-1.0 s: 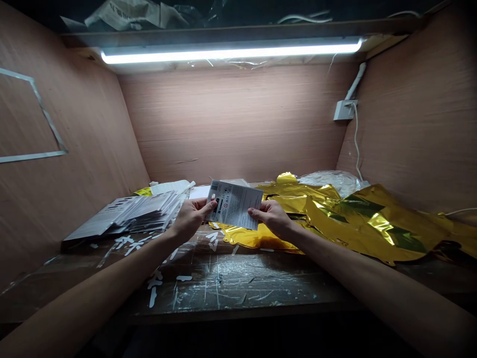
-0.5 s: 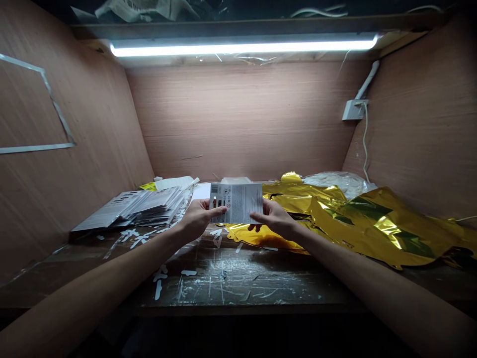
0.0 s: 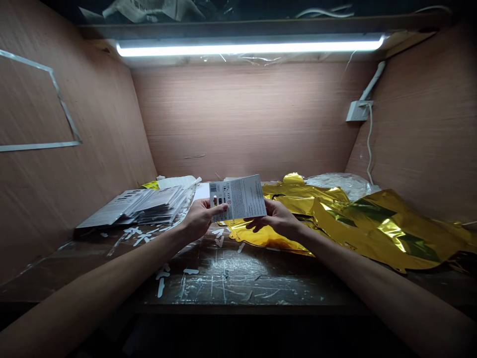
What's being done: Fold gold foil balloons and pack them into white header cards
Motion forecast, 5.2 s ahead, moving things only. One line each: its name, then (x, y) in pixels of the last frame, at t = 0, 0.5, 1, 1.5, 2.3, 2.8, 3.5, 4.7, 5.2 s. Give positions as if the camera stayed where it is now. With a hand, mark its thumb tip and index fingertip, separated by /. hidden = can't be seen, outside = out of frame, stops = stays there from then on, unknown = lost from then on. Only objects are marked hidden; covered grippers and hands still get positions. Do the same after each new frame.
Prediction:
white printed header card: (238, 198) (238, 199) (242, 204) (241, 206) (241, 206) (247, 208) (255, 207) (250, 216) (252, 206)
clear plastic sleeve: hidden hidden hidden hidden hidden hidden (227, 192) (223, 205) (234, 194)
left hand: (230, 206)/(228, 204) (231, 207)/(229, 205) (234, 211)/(233, 209) (234, 212)/(233, 209) (233, 212)/(231, 210) (232, 193)/(226, 203) (235, 178)/(232, 180) (221, 201)/(222, 201) (224, 205)/(228, 203)
right hand: (252, 221)/(250, 211) (254, 212)/(250, 211) (251, 225)/(255, 210) (250, 226)/(249, 210) (259, 201)/(258, 212) (264, 207)/(268, 213) (269, 208)/(270, 210) (263, 209)/(269, 216) (266, 202)/(270, 209)

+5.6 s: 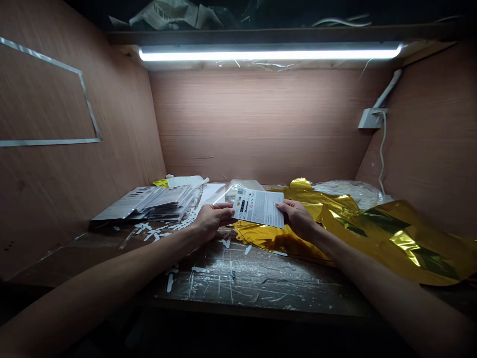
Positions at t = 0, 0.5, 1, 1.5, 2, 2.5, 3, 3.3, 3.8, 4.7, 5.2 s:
white printed header card: (259, 207) (262, 200) (264, 200) (265, 198) (263, 197) (261, 198) (255, 203) (251, 201) (250, 201) (239, 203) (244, 206)
clear plastic sleeve: (243, 196) (243, 195) (243, 192) (244, 191) (243, 190) (242, 189) (236, 193) (231, 191) (231, 189) (238, 203) (244, 206)
left hand: (236, 211)/(235, 207) (234, 204)/(237, 205) (235, 206)/(240, 205) (237, 208)/(240, 206) (237, 207)/(238, 208) (236, 202)/(236, 204) (234, 198)/(234, 194) (232, 198)/(231, 194) (234, 197)/(235, 196) (242, 205)/(239, 204) (223, 190)/(225, 200)
right hand: (274, 204)/(274, 209) (269, 206)/(272, 204) (270, 204)/(275, 204) (273, 202)/(277, 202) (271, 203)/(276, 203) (269, 207)/(271, 214) (262, 211)/(263, 220) (271, 206)/(272, 213) (267, 207)/(269, 215) (260, 208)/(261, 220) (264, 207)/(266, 221)

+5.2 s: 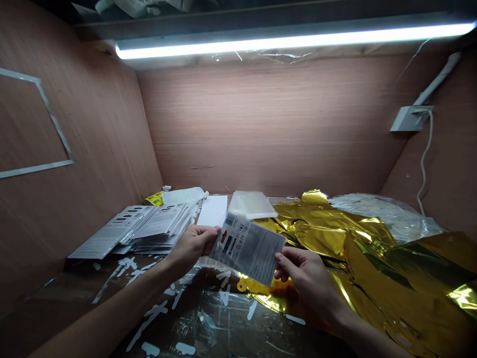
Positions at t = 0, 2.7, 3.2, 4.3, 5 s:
white printed header card: (248, 249) (224, 239) stops
clear plastic sleeve: (248, 249) (227, 241) stops
left hand: (220, 227)/(224, 237) (220, 233)/(223, 231) (218, 233)/(224, 231) (219, 233)/(223, 232) (224, 236)/(228, 236)

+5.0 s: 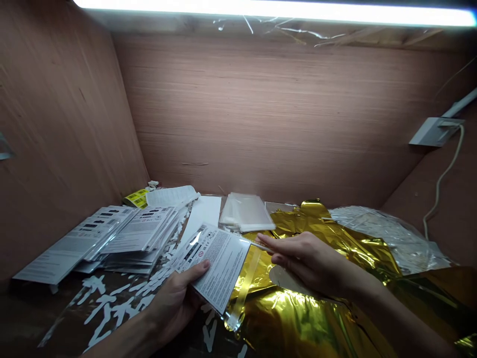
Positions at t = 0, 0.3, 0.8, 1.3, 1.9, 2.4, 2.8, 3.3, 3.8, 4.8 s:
white printed header card: (215, 265) (221, 279) (218, 259) (218, 250) (227, 257) (222, 257) (221, 255) (236, 268) (237, 267) (224, 261)
clear plastic sleeve: (218, 267) (223, 282) (218, 263) (218, 253) (227, 258) (222, 257) (221, 256) (236, 269) (237, 268) (224, 261)
left hand: (214, 265)/(219, 262) (222, 278)/(227, 273) (210, 266)/(216, 259) (214, 260)/(220, 250) (227, 277)/(233, 258) (223, 272)/(230, 257) (216, 267)/(220, 252) (223, 277)/(211, 295) (224, 292)/(229, 294) (213, 292)/(218, 258)
right hand: (271, 257)/(252, 239) (264, 278)/(247, 260) (259, 266)/(241, 270) unknown

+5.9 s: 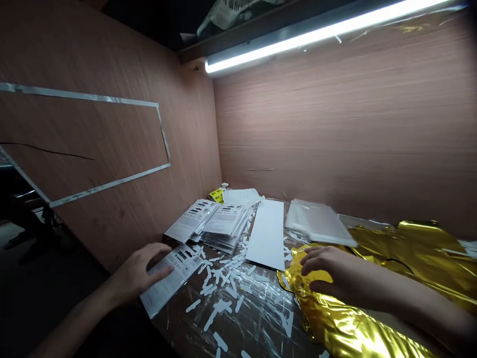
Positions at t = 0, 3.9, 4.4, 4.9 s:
white printed header card: (171, 276) (240, 244) stops
clear plastic sleeve: (171, 276) (240, 244) stops
gold foil balloon: (343, 313) (360, 328) (360, 311) (343, 288)
left hand: (171, 270)/(175, 253) (313, 333)/(332, 354) (288, 291)/(291, 278) (284, 282)/(268, 278)

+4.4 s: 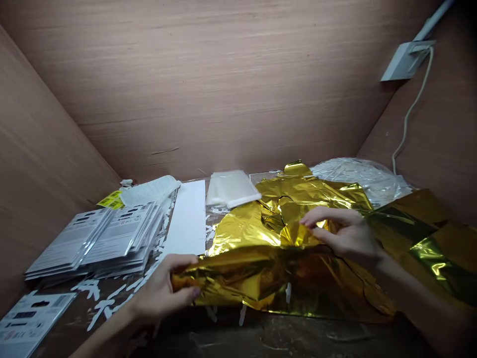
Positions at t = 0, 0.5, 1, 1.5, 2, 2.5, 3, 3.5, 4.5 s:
gold foil balloon: (257, 266) (242, 255) (246, 291) (246, 297) (257, 286) (256, 277) (259, 284) (255, 250) (249, 260)
left hand: (198, 290)/(204, 270) (187, 288)/(175, 290) (181, 270)/(179, 288) (233, 259)/(235, 231) (240, 282)/(245, 247) (244, 266)/(242, 254) (246, 262)/(246, 263) (237, 231)/(240, 222) (230, 244)/(221, 251)
right hand: (310, 227)/(307, 228) (296, 237)/(284, 229) (280, 284)/(275, 283) (276, 300)/(270, 281) (270, 283)/(258, 250) (269, 271)/(265, 255) (274, 272)/(259, 248) (286, 239)/(278, 218) (287, 238)/(297, 196)

